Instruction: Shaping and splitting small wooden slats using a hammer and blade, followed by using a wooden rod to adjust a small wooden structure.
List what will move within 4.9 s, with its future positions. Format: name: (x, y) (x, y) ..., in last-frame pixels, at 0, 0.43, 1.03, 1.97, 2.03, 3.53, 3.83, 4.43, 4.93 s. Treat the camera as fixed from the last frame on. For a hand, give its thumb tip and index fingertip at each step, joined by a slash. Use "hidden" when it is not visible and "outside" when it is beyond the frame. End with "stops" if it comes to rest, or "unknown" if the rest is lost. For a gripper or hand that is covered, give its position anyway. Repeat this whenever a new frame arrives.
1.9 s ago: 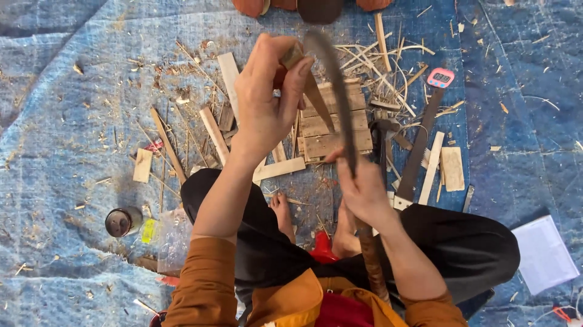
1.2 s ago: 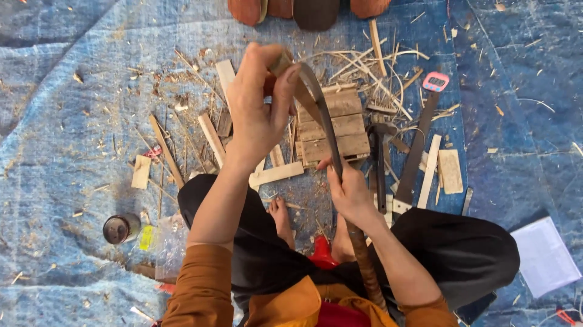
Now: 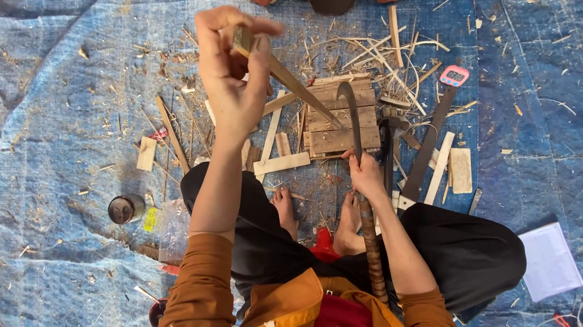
long tapered wooden stick: (291, 82) (304, 81) (309, 86) (322, 90) (322, 90) (295, 80) (297, 74) (309, 84) (304, 82)
hooked billhook with long wooden handle: (362, 177) (355, 172) (347, 172) (351, 173) (347, 170) (350, 177) (355, 175) (353, 177) (344, 175)
left hand: (267, 41)/(245, 26) (297, 48)/(287, 36) (308, 50)/(297, 43) (325, 51)/(315, 41) (326, 50)/(315, 40) (283, 36)/(273, 29) (288, 38)/(278, 15) (307, 68)/(295, 46) (301, 62)/(286, 45)
right hand: (353, 159)/(344, 159) (340, 155)/(332, 153) (331, 161)/(323, 166) (336, 161)/(328, 166) (336, 158)/(329, 163) (341, 156)/(337, 161) (344, 154)/(340, 156) (335, 161)/(328, 160) (330, 158)/(323, 160)

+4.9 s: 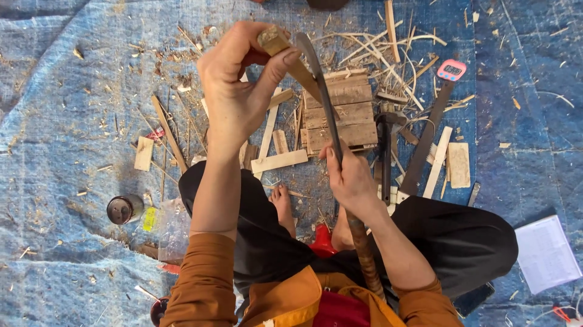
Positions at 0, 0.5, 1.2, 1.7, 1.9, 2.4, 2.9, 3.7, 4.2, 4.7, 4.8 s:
long tapered wooden stick: (303, 77) (308, 84) (304, 86) (302, 85) (306, 81) (303, 81) (300, 86) (294, 80) (270, 73) (304, 68) (305, 67)
hooked billhook with long wooden handle: (343, 171) (335, 166) (345, 169) (346, 167) (340, 165) (341, 164) (344, 168) (341, 168) (382, 177) (518, 227) (486, 232)
left hand: (300, 58)/(285, 40) (310, 67)/(298, 46) (301, 67)/(288, 51) (300, 68)/(287, 49) (304, 66)/(291, 50) (302, 63)/(285, 44) (300, 61)/(293, 47) (296, 45)/(281, 50) (220, 18)/(228, 3) (261, 21)/(263, 16) (260, 24)/(263, 15)
right hand: (330, 154)/(323, 156) (332, 158)/(325, 162) (336, 156)/(331, 163) (333, 157)/(326, 161) (332, 156)/(325, 160) (333, 151)/(328, 156) (341, 154)/(334, 159) (337, 155)/(333, 157) (363, 153)/(356, 160) (497, 205)/(498, 207) (468, 220)/(478, 219)

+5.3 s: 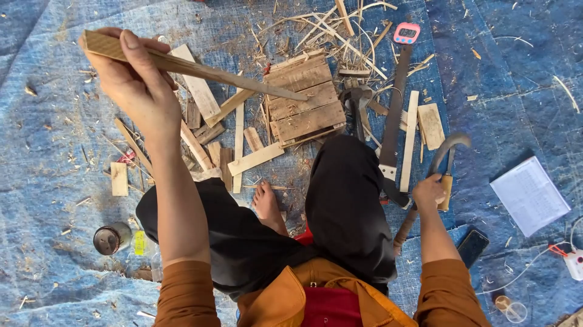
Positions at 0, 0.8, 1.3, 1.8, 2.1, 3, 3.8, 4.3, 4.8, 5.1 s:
long tapered wooden stick: (200, 71) (222, 60) (218, 58) (211, 69) (188, 77) (173, 81) (212, 66) (194, 74) (183, 82) (203, 90)
hooked billhook with long wooden handle: (425, 189) (428, 140) stops
gray piece of sandpaper: hidden hidden (373, 108) (372, 42) (237, 87) (295, 88) (292, 83) (262, 76) (277, 68) (214, 76)
left hand: (126, 42)/(126, 30) (156, 38)/(152, 37) (155, 35)/(151, 34) (159, 31)/(157, 27) (154, 52)/(155, 55) (103, 53)/(103, 51) (147, 44)/(152, 42) (129, 47)/(139, 49) (115, 58)/(143, 57) (135, 58)/(152, 60)
right hand: (423, 181)/(441, 175) (367, 108)/(370, 113) (382, 100)/(386, 102) (377, 54)/(366, 35) (248, 113)/(234, 62) (289, 107)/(288, 72) (288, 99)/(288, 80) (258, 103)/(255, 74) (272, 93)/(268, 55) (226, 116)/(211, 66)

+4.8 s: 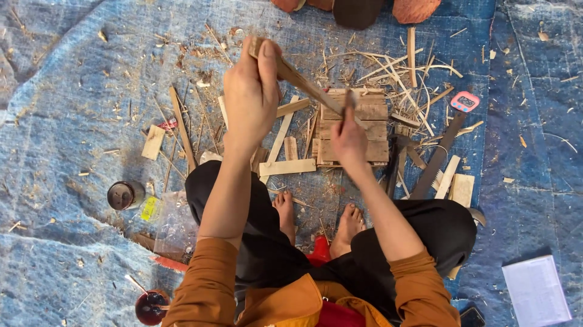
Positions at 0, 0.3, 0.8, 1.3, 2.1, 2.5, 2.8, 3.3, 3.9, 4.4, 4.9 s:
long tapered wooden stick: (307, 87) (322, 100) (303, 86) (296, 83) (293, 85) (292, 85) (291, 84) (291, 85) (298, 85) (305, 86) (307, 86)
gray piece of sandpaper: (350, 103) (312, 91) (337, 110) (344, 114) (335, 112) (326, 109) (356, 125) (348, 115) (334, 101) (360, 117) (364, 126)
left hand: (268, 49)/(281, 56) (285, 55)/(290, 61) (266, 45)/(275, 56) (252, 41)/(263, 54) (240, 44)/(254, 55) (243, 44)/(255, 58) (241, 45)/(255, 58) (240, 45)/(253, 58) (259, 45)/(270, 58) stops
right hand: (335, 121)/(349, 89) (303, 128)/(316, 82) (326, 130)/(344, 96) (331, 129)/(349, 100) (332, 128)/(341, 103) (322, 129)/(331, 102) (344, 139)/(358, 111) (334, 132)/(352, 103) (322, 125)/(341, 91) (341, 130)/(360, 103) (350, 138)/(365, 113)

